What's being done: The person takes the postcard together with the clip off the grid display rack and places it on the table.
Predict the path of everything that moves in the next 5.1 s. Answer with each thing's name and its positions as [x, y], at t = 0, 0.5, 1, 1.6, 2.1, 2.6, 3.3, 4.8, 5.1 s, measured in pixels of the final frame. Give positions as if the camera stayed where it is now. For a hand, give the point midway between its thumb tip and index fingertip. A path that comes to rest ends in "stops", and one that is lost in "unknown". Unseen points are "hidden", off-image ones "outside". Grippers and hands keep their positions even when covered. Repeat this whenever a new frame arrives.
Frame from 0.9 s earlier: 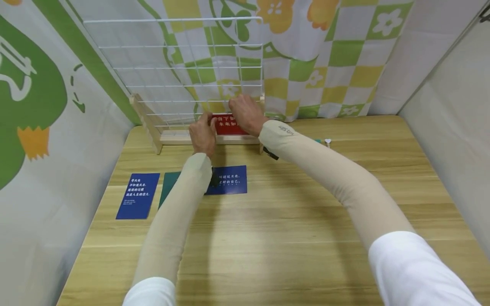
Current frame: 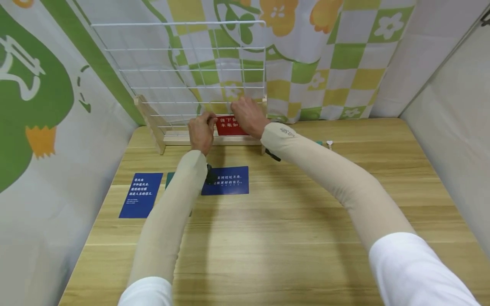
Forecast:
red postcard with white text: [234, 126] [233, 126] [232, 127] [232, 128] [230, 132] [228, 140] [227, 156] [226, 200] [226, 204]
small dark blue clip: hidden hidden hidden [240, 112] [251, 110] [269, 112] [313, 121] [344, 144] [343, 145]
left hand: [211, 117] [210, 119] [209, 120] [207, 121] [201, 126] [199, 134] [197, 146] [198, 183] [197, 187]
right hand: [232, 113] [232, 115] [231, 113] [235, 112] [244, 109] [261, 111] [305, 120] [336, 141] [335, 142]

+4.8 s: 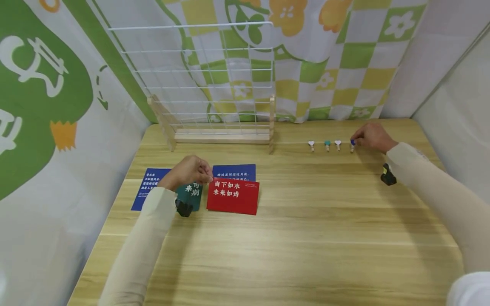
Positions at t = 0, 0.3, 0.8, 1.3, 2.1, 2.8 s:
red postcard with white text: [234, 196] [233, 200] [233, 204] [231, 210] [227, 213] [227, 212]
left hand: [206, 179] [205, 183] [204, 190] [203, 195] stops

